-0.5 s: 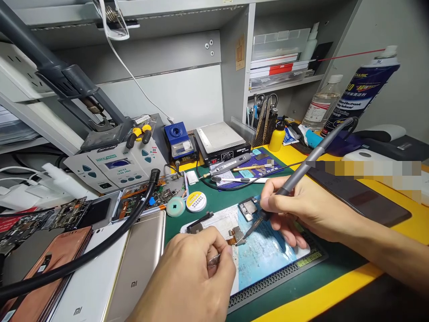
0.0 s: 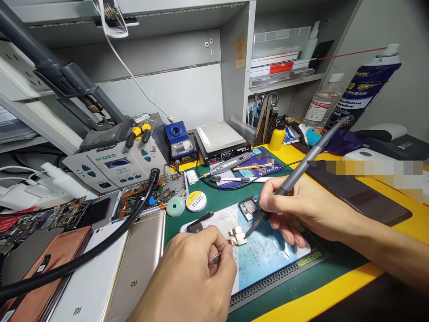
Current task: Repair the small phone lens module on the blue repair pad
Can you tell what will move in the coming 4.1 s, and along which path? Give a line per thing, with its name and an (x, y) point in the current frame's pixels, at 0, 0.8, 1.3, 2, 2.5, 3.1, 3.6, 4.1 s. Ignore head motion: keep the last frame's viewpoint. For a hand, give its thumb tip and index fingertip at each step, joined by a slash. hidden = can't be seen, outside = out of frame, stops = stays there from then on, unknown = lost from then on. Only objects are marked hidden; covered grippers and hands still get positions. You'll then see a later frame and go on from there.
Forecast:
gray soldering iron: (295, 177) (289, 176) (297, 182) (303, 183) (296, 174) (296, 174) (300, 186) (312, 183)
left hand: (231, 242)/(228, 274) (230, 242)/(228, 274) (230, 243)/(227, 275) (230, 244)/(225, 273) (233, 242)/(229, 275) (231, 235)/(227, 259) (236, 247)/(238, 276) (245, 208)/(242, 225)
right hand: (262, 211)/(270, 210) (262, 200)/(269, 208) (272, 208)/(269, 204) (280, 216)/(273, 210) (260, 192)/(265, 198) (261, 183)/(258, 191) (265, 205)/(252, 192) (257, 204)/(246, 181)

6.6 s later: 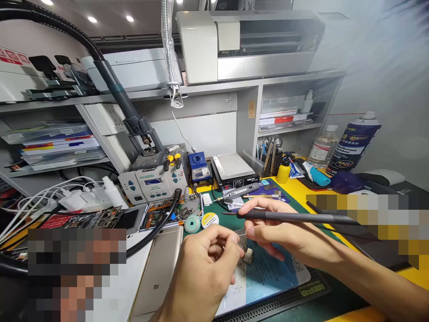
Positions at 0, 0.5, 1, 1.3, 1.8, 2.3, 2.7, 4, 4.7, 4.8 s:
gray soldering iron: (288, 216) (300, 214) (296, 232) (296, 233) (294, 237) (306, 226) (297, 196) (292, 213) stops
small coil of solder wire: hidden hidden hidden hidden hidden (210, 246) hidden (210, 266) (210, 270) (210, 271)
left hand: (242, 235)/(242, 250) (236, 233)/(236, 246) (242, 235)/(243, 254) (245, 239)/(244, 251) (244, 242)/(244, 264) (232, 239)/(231, 259) (230, 251)/(226, 271) (227, 259)/(222, 281) stops
right hand: (247, 230)/(242, 215) (255, 220)/(252, 206) (245, 233)/(241, 219) (245, 232)/(241, 219) (247, 239)/(242, 225) (257, 228)/(251, 217) (264, 201)/(253, 193) (270, 232)/(272, 232) (268, 234)/(270, 235) (268, 234)/(270, 236)

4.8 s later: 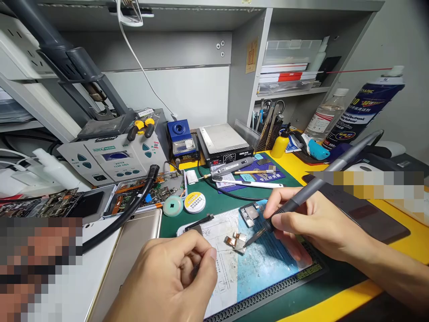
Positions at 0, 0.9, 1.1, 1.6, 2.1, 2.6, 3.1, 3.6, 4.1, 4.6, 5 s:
gray soldering iron: (302, 196) (303, 197) (303, 197) (303, 197) (303, 198) (304, 198) (306, 198) (310, 200) stops
right hand: (268, 219)/(270, 220) (268, 222)/(271, 222) (269, 222)/(270, 222) (268, 222)/(271, 222) (268, 222)/(270, 221) (268, 223)/(270, 221) (268, 224)/(270, 222) (267, 225)/(270, 224) (267, 228)/(271, 226) (266, 227)/(270, 226) (267, 232)/(271, 228)

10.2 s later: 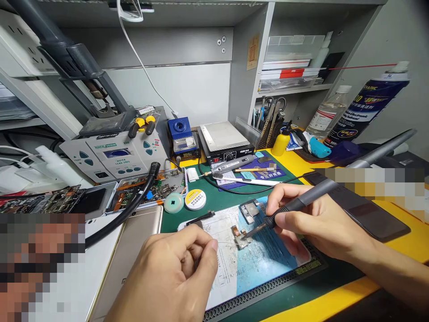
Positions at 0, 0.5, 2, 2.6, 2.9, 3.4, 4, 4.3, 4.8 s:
gray soldering iron: (310, 196) (309, 196) (308, 184) (316, 180) (317, 181) (315, 180) (331, 164) stops
small coil of solder wire: (195, 264) (200, 271) outside stops
left hand: (215, 243)/(209, 269) (222, 255)/(219, 261) (197, 292)/(197, 284) (192, 254)/(201, 214) (184, 253)/(197, 211) (180, 253)/(195, 210) (247, 227)/(237, 211) (263, 226)/(249, 216) (272, 216)/(255, 209)
right hand: (270, 218)/(272, 216) (270, 216)/(272, 215) (276, 196)/(280, 202) (279, 198)/(282, 204) (279, 199)/(281, 204) (280, 194)/(284, 202) (292, 157)/(294, 169) (289, 156)/(283, 165) (288, 155)/(283, 166)

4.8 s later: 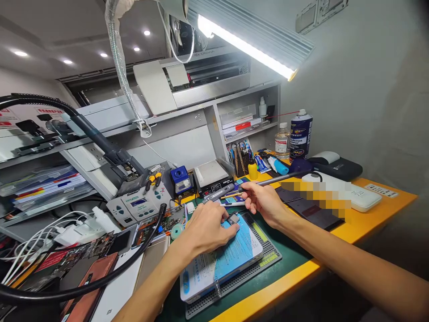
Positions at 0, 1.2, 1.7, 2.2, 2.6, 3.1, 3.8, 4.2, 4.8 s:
gray soldering iron: (265, 182) (249, 202) (247, 203) (250, 201) (247, 203) (247, 204) (248, 205) (247, 205) (244, 208)
small coil of solder wire: (217, 286) (217, 286) (217, 286) (202, 277) (190, 271) (193, 256) hidden hidden hidden
left hand: (236, 225)/(227, 223) (220, 286)/(205, 282) unknown
right hand: (242, 182)/(240, 189) (228, 213)/(233, 216) (229, 212)/(233, 214) (230, 213)/(234, 216) (230, 215)/(234, 219) (232, 218)/(234, 221) (233, 220)/(235, 223) (231, 221)/(236, 225) (227, 219)/(228, 223)

